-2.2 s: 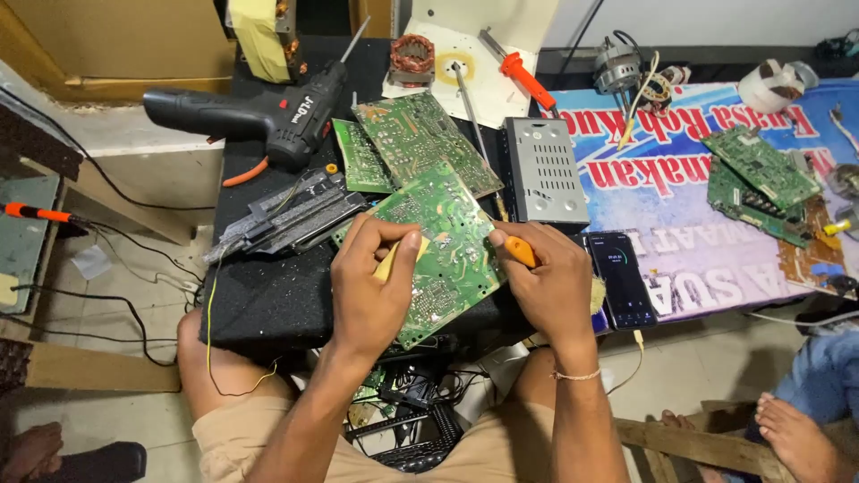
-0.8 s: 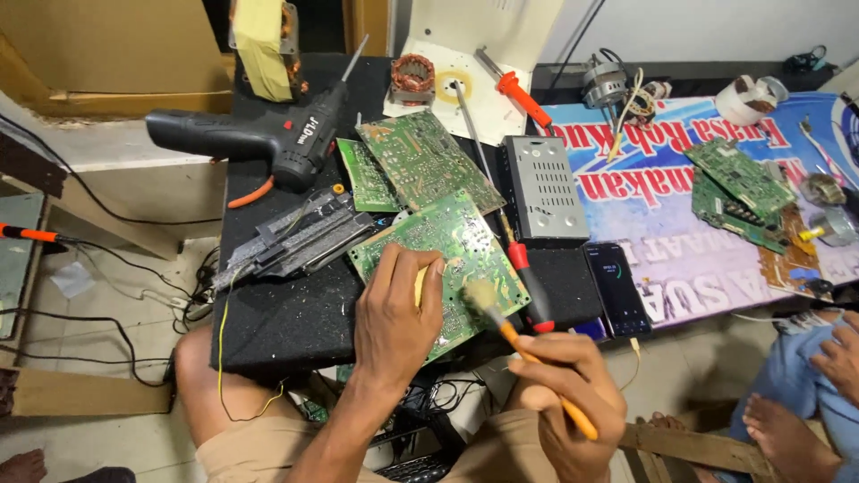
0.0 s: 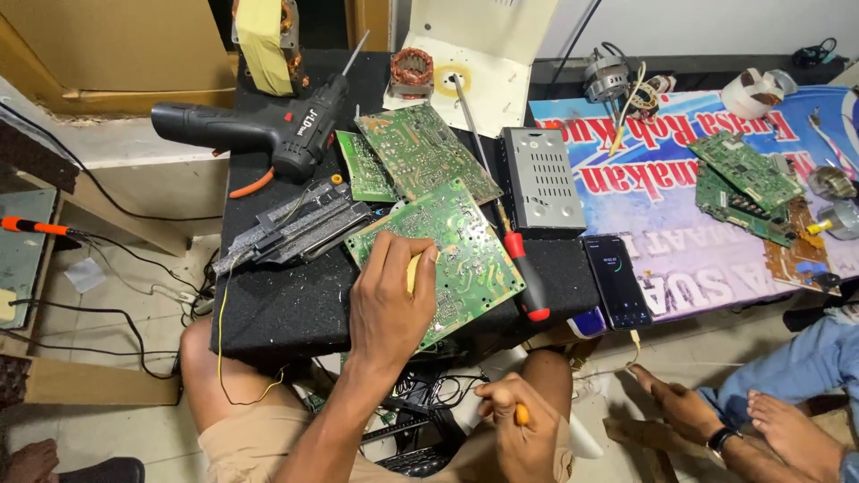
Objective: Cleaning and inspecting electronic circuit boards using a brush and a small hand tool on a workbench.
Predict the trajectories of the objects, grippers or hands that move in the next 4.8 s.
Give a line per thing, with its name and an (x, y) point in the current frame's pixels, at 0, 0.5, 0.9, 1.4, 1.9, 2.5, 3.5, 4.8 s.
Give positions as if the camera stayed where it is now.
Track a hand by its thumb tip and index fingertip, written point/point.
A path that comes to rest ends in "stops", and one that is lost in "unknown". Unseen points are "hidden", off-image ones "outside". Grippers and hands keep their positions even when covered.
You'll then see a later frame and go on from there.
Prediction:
orange-handled brush: (523, 417) (507, 410) (481, 411) (436, 434) (437, 421) (502, 377) (498, 372) (586, 403)
left hand: (429, 254)/(425, 257) (431, 251)/(429, 250) (434, 253)/(428, 257) (435, 254)/(430, 256) (435, 254)/(430, 257) (432, 253)/(435, 253) (439, 253)/(440, 253) (443, 249)/(444, 250)
right hand: (499, 397)/(476, 396) (479, 387)/(476, 405) (458, 392)/(469, 411) (426, 439)/(424, 435) (427, 424)/(432, 424) (488, 366)/(476, 380) (486, 362)/(475, 381) (576, 371)/(564, 378)

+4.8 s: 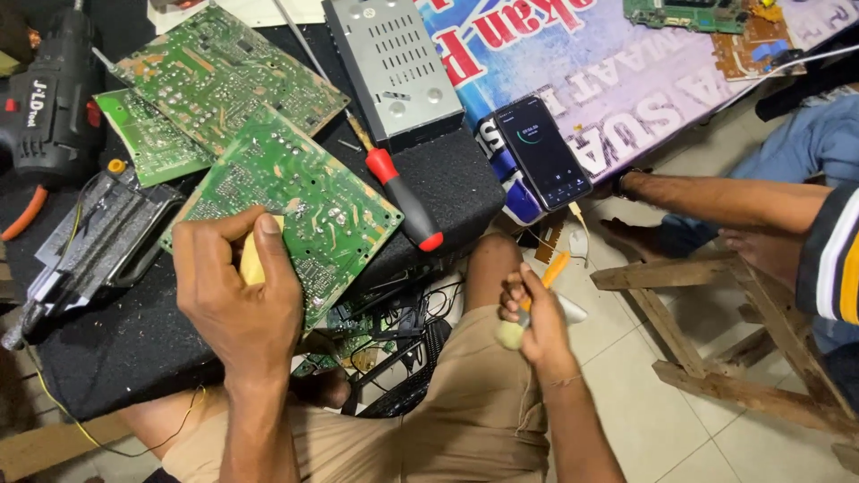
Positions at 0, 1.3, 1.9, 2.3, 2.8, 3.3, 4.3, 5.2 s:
orange-handled brush: (537, 295) (495, 335) (473, 348) (471, 352) (465, 353) (459, 353) (454, 352) (450, 348)
small yellow hand tool: (254, 256) (243, 259) (236, 262) (234, 263) (227, 266) stops
left hand: (254, 217)/(261, 216) (245, 227)/(246, 229) (237, 229)/(243, 232) (233, 230)/(239, 234) (227, 233)/(230, 236) stops
right hand: (521, 266)/(510, 278) (495, 349)/(504, 352) (484, 361)/(488, 356) (482, 363)/(491, 365) (477, 366)/(486, 361) (470, 367)/(481, 365) (466, 363)/(477, 364) (458, 359)/(472, 360)

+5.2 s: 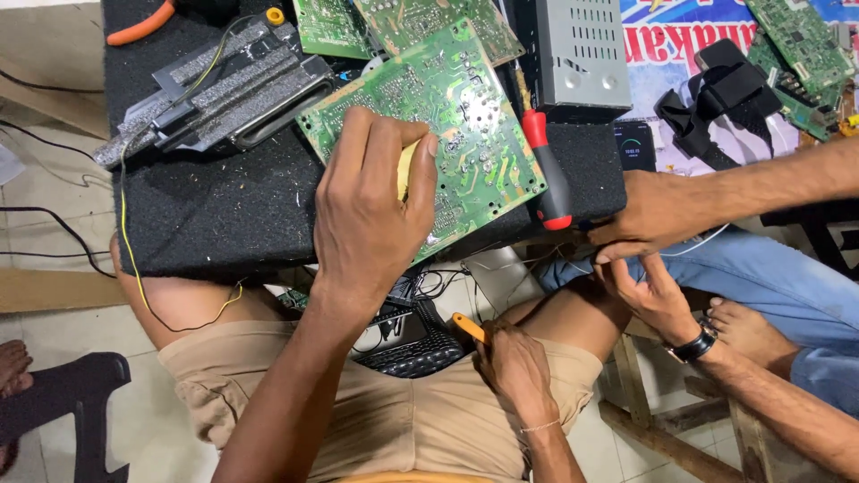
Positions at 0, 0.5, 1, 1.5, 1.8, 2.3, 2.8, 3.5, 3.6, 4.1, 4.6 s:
right hand: (479, 342)/(491, 347) (477, 343)/(489, 345) (475, 339)/(492, 353) (476, 336)/(492, 347) (480, 336)/(486, 335) outside outside outside outside outside outside

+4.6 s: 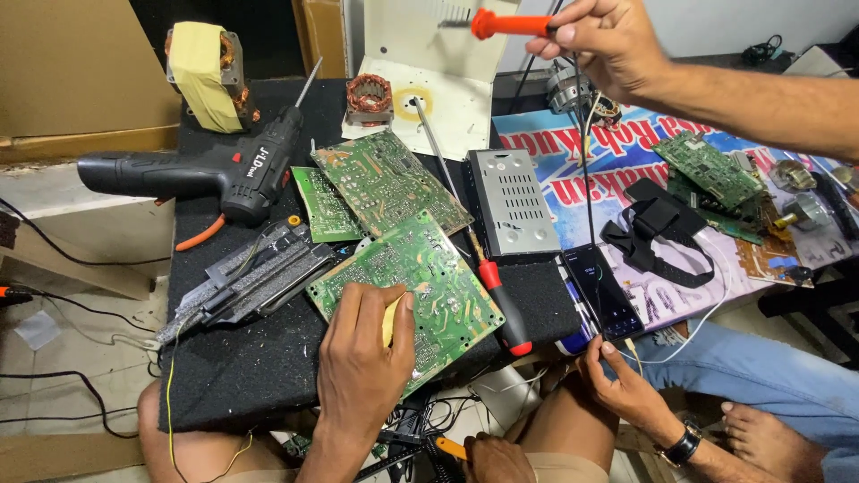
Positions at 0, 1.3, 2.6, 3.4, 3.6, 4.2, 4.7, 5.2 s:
orange-handled brush: (454, 448) (454, 450) (531, 445) (498, 313) (501, 331) (482, 379) (482, 387) (482, 393)
small yellow hand tool: (391, 319) (388, 322) (385, 321) (358, 315) (344, 309) (328, 329) (324, 331) (305, 320)
left hand: (405, 302)/(399, 296) (406, 302)/(398, 301) (404, 298)/(397, 300) (372, 294)/(370, 291) (338, 296)/(342, 286) (340, 324)/(344, 301) (332, 329)/(338, 308) (314, 321)/(314, 291)
right hand: (556, 36)/(554, 23) (464, 464)/(474, 463) (521, 418)/(504, 411) (489, 304)/(485, 295) (470, 322)/(478, 290) (437, 368)/(451, 323) stops

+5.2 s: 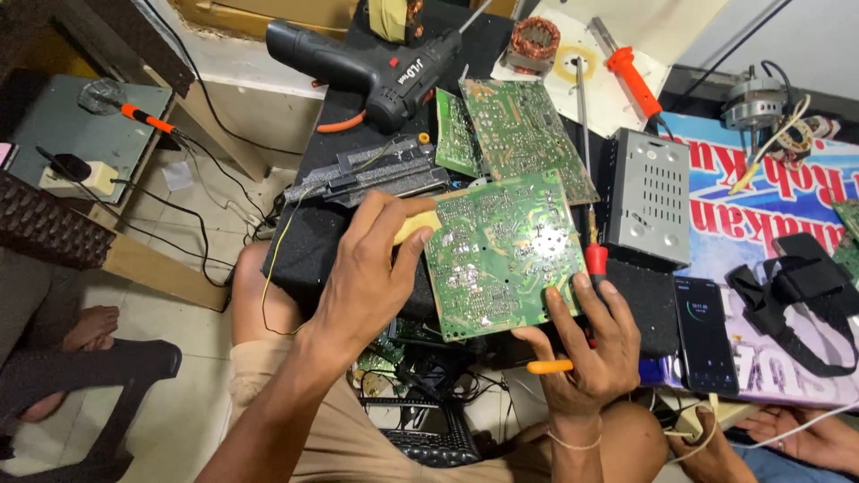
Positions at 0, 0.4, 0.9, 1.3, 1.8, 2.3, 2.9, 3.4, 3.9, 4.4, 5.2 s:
small yellow hand tool: (416, 225) (417, 245) (418, 274) (410, 260) (398, 239) (403, 229) (471, 213) (498, 216) (519, 220) stops
left hand: (425, 228)/(433, 203) (425, 246)/(436, 228) (423, 277)/(441, 259) (413, 265)/(423, 244) (400, 242)/(405, 228) (406, 234)/(412, 219) (476, 215)/(482, 204) (502, 218)/(504, 208) (522, 219)/(526, 213) stops

